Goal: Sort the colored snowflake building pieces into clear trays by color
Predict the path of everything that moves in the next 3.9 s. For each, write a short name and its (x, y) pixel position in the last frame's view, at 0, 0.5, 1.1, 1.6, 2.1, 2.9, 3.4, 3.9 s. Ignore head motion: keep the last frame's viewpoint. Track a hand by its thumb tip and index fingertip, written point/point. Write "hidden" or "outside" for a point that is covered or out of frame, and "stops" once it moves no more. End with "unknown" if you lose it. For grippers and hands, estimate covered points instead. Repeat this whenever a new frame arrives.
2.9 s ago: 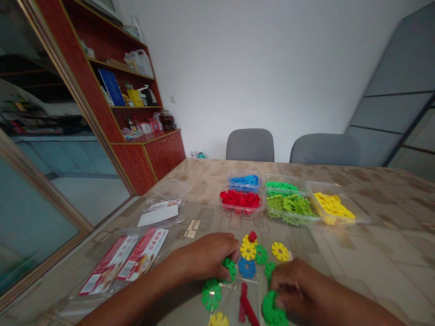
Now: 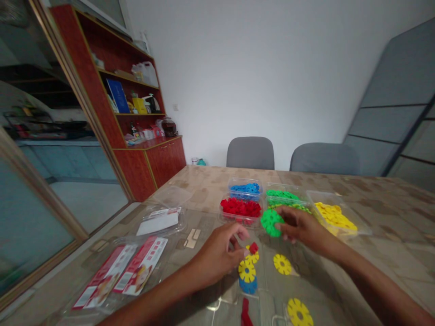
yellow snowflake disc: (300, 313) (300, 313) (298, 320) (282, 267) (272, 275) (257, 264) (267, 282) (258, 279)
yellow snowflake disc: outside outside outside outside outside (232, 324) (240, 314) hidden
left hand: (246, 256)/(249, 243) (237, 244)/(242, 237) (242, 267)/(247, 257) (246, 284)/(252, 265) (236, 268)/(241, 266) outside (236, 313)/(243, 312) (251, 282)/(251, 274)
right hand: (274, 225)/(272, 223) (290, 191)/(289, 192) outside/(293, 309) (288, 269)/(282, 259) (277, 276)/(264, 271) (265, 268)/(261, 255) (264, 285)/(267, 283) (261, 283)/(257, 281)

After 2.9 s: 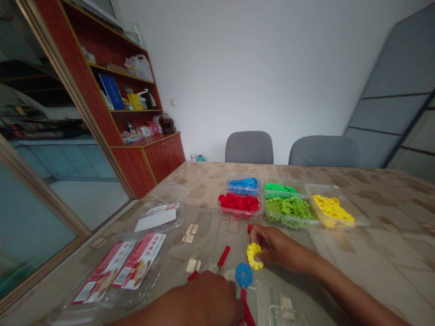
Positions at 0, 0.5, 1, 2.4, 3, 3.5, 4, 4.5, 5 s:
yellow snowflake disc: (255, 256) (264, 274) (255, 271) hidden hidden hidden hidden hidden hidden
yellow snowflake disc: (230, 313) (238, 305) hidden hidden hidden hidden hidden hidden hidden
blue snowflake disc: (244, 275) (244, 275) (244, 275) (244, 274) (252, 276) (265, 214) hidden hidden hidden
red plastic stick: (224, 256) (224, 256) hidden (223, 256) hidden hidden hidden (218, 241) (178, 295)
pair of red plastic sticks: (247, 310) (247, 310) (247, 310) (247, 310) (247, 310) (247, 310) (247, 310) (243, 313) (252, 236)
left hand: (231, 318)/outside (234, 304)/(240, 303) (248, 274)/(249, 266) (226, 263)/(228, 252) (221, 258)/(231, 254) (223, 254)/(234, 253) (217, 242)/(228, 242) (216, 247)/(226, 250) (190, 294)/(199, 280)
right hand: (263, 260)/(259, 247) (261, 276)/(264, 274) (258, 275)/(255, 273) (252, 289)/(239, 266) (255, 275)/(252, 272) (266, 211)/(265, 210) (264, 197)/(260, 199) (249, 322)/(238, 304) (254, 243)/(243, 229)

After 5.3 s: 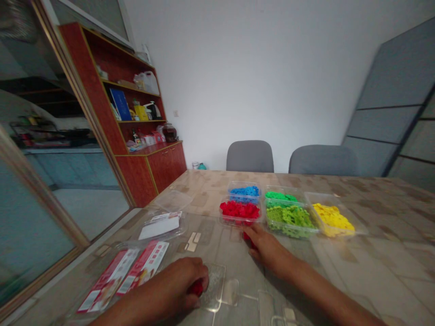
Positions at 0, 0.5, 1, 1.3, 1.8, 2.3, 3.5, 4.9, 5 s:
small red connector cube: (247, 240) (248, 247) (244, 255) (244, 255) (245, 260) hidden hidden hidden hidden
small red connector cube: (196, 287) (224, 204) hidden hidden hidden hidden hidden hidden hidden
pair of red plastic sticks: (249, 240) (252, 245) (256, 239) (252, 197) hidden hidden hidden hidden hidden
left hand: (192, 305)/(200, 297) (230, 211)/(230, 208) (221, 210)/(224, 207) (222, 211)/(227, 209) (231, 217)/(236, 209) (233, 223)/(237, 207) (235, 227)/(237, 207) (145, 265)/(156, 248) (158, 257)/(171, 234)
right hand: (255, 253)/(239, 234) (254, 257)/(246, 250) (258, 250)/(250, 246) (248, 202)/(245, 200) (250, 273)/(244, 272) (246, 211)/(237, 211) (246, 217)/(242, 207) (259, 275)/(274, 297) (260, 276)/(274, 298)

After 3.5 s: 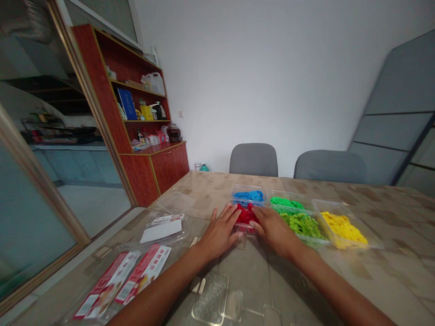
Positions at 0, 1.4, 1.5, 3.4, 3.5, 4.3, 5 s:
small clear lid with label: (162, 231) (162, 231) (162, 231) (171, 230) (173, 228) (187, 259) (182, 259)
left hand: (239, 233)/(242, 212) (146, 270)/(158, 252) (159, 261)/(173, 237) (157, 249)/(157, 250) (155, 239)/(157, 240) (171, 241)/(169, 235) (169, 240)/(169, 233)
right hand: (251, 223)/(247, 212) (265, 288)/(280, 312) (266, 289)/(281, 313) (265, 288)/(283, 314) (265, 290)/(282, 317) (261, 284)/(279, 307) (246, 247)/(245, 253)

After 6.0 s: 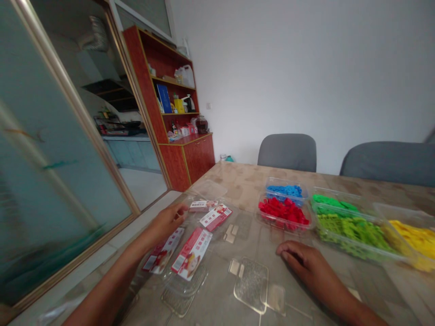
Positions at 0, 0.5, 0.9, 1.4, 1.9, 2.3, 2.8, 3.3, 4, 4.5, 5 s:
large clear lid with red label: (192, 254) (192, 255) (179, 234) (218, 223) (248, 242) (296, 209) (336, 206) (313, 235) (306, 256) (294, 260) (307, 284)
clear tray of red pieces: (283, 214) (283, 214) (283, 214) (283, 214) (283, 214) (283, 214) (281, 212) (286, 244) (289, 281) (286, 279) (300, 302)
left hand: (187, 218)/(190, 213) (192, 229)/(199, 214) (180, 210)/(185, 204) (201, 214)/(200, 201) (226, 236)/(224, 220) (235, 225)/(236, 210) (264, 197)/(261, 193) (255, 233)/(252, 212) (252, 251)/(248, 236) (255, 243)/(248, 225) (269, 268)/(252, 237)
right hand: (281, 252)/(279, 261) (281, 253)/(279, 262) (280, 252)/(279, 261) (281, 252)/(280, 262) (283, 257)/(278, 270) (332, 214)/(323, 215) (368, 204)/(359, 218) (337, 223)/(323, 225) (320, 232)/(305, 234) (313, 242)/(299, 239) (324, 257)/(309, 249)

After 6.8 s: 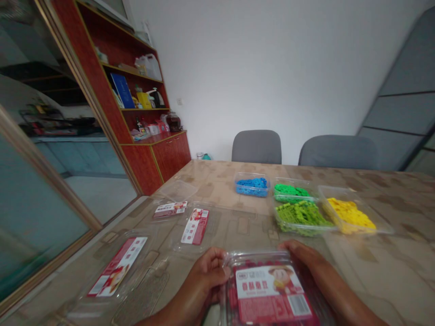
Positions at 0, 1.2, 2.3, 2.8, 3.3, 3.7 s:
large clear lid with red label: (271, 292) (272, 294) hidden (264, 277) (263, 274) (277, 303)
clear tray of red pieces: (271, 306) (273, 311) hidden (265, 294) (264, 290) (274, 314)
left hand: (235, 268)/(229, 265) (241, 300)/(232, 273) unknown

